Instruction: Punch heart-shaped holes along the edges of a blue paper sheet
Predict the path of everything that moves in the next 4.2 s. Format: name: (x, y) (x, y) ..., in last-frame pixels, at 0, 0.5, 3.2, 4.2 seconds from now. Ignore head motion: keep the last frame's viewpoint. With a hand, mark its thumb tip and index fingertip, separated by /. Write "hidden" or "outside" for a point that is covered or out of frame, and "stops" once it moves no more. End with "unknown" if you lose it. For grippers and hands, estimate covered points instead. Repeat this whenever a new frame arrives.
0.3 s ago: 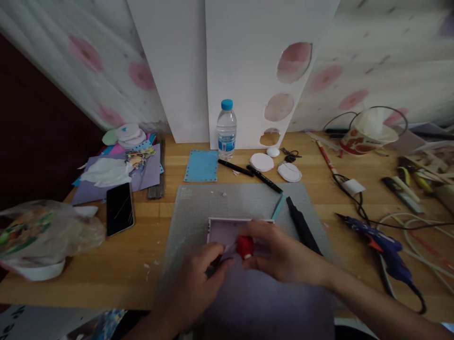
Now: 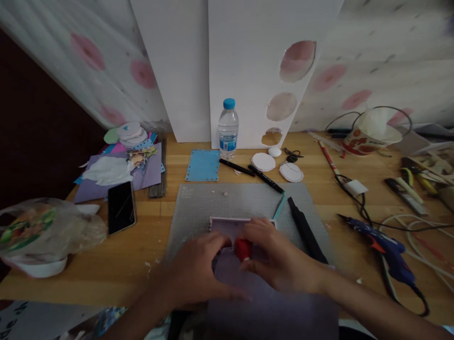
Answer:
red craft hole punch: (243, 249) (240, 253) (273, 213) (255, 240)
purple-blue paper sheet: (268, 304) (263, 308) (264, 330) hidden
left hand: (250, 288)/(236, 254) (257, 279)/(239, 259) (225, 327)/(233, 300) unknown
right hand: (241, 264)/(246, 260) (245, 265)/(244, 262) (272, 221)/(266, 212) (252, 256)/(242, 232)

